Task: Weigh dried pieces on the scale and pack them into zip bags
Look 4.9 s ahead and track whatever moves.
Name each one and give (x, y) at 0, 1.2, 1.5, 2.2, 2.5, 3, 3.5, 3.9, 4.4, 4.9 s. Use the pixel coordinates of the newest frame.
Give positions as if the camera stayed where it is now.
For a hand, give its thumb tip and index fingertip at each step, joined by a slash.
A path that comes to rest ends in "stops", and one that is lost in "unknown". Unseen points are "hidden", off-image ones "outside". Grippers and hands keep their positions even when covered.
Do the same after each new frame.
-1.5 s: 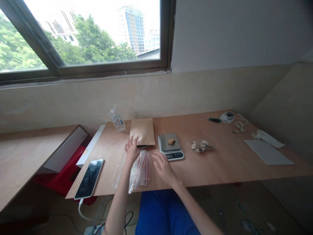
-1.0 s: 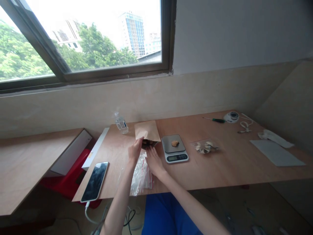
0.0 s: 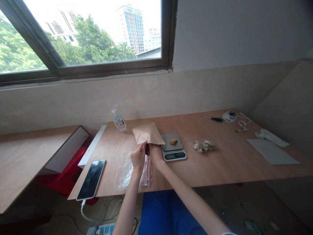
pale dried piece: hidden hidden hidden hidden (155, 151) (171, 133) stops
right hand: (149, 147)/(148, 144) (171, 144)/(167, 138) (167, 150)/(164, 143) (153, 153)/(148, 149) (157, 157)/(154, 155) (171, 134)/(171, 135) (153, 156)/(147, 151) (153, 157)/(148, 157) (179, 146)/(177, 145) (171, 155)/(167, 150)

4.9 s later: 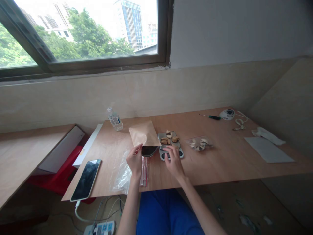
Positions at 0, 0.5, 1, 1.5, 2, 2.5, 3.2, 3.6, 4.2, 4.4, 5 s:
round brown dried slice: (176, 139) (176, 139) (176, 139) (171, 145) stops
right hand: (167, 155)/(163, 150) (175, 150)/(173, 147) (177, 141)/(176, 136) (179, 137)/(177, 133) (174, 137)/(173, 136) (147, 157)/(142, 150) (145, 150)/(144, 148) (147, 152)/(144, 147) (149, 155)/(146, 154) (149, 155)/(146, 152) (146, 155)/(146, 152)

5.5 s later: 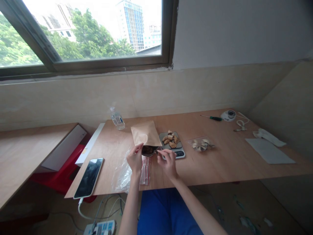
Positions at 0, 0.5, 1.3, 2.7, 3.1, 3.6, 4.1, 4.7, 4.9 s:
brown paper pouch: (146, 136) (145, 136) (146, 136) (140, 131) stops
clear zip bag: hidden hidden hidden hidden (137, 167) (155, 167) (152, 153) (161, 152) (163, 153)
round brown dried slice: (172, 145) (175, 145) (178, 146) (198, 157) (204, 158) stops
left hand: (142, 146)/(142, 144) (141, 146)/(142, 144) (142, 147)/(142, 145) (129, 147)/(129, 144) (137, 169)/(136, 168) (156, 165)/(155, 163) (145, 149)/(146, 155) (157, 145)/(158, 147) (157, 146)/(159, 149)
right hand: (159, 155)/(158, 151) (168, 148)/(168, 145) (178, 150)/(179, 144) (197, 160)/(197, 156) (202, 162)/(202, 157) (167, 166)/(166, 159) (179, 143)/(178, 140) (171, 140)/(170, 136) (165, 147)/(165, 142)

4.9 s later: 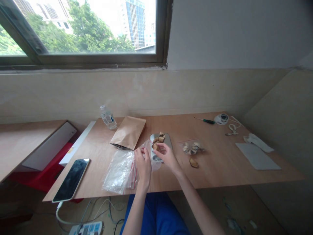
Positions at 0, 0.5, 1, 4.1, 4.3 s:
bunch of brown dried pieces: (156, 145) (156, 145) hidden hidden (144, 152)
right hand: (153, 150)/(154, 145) (155, 149)/(153, 140) (159, 146)/(155, 142) (150, 162)/(152, 143) (156, 155)/(154, 148)

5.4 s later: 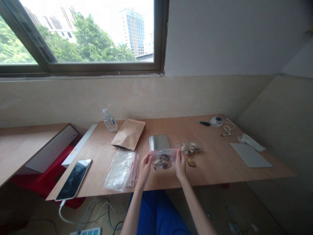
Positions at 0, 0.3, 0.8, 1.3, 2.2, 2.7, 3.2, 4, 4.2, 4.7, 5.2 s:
clear zip bag: (163, 160) (162, 159) (161, 160) (161, 160) (161, 160) (160, 161) (161, 161) (157, 163) stops
bunch of brown dried pieces: (163, 162) (159, 161) (160, 161) (159, 161) (159, 162) (159, 162) (159, 162) (157, 165) stops
left hand: (152, 154)/(156, 153) (150, 153)/(153, 152) (149, 154)/(150, 154) (148, 154)/(149, 154) (148, 155)/(149, 154) (147, 155)/(149, 154) (150, 156)/(151, 155) (155, 159)/(155, 158) (154, 159)/(154, 158) (154, 160)/(155, 158) (150, 158)/(151, 157)
right hand: (179, 149)/(171, 150) (175, 152)/(168, 151) (173, 153)/(171, 152) (174, 152)/(171, 151) (175, 152)/(173, 152) (171, 153)/(170, 152) (171, 153)/(171, 152) (158, 155)/(157, 159) (159, 155)/(157, 159) (159, 156)/(159, 160) (159, 157)/(160, 160)

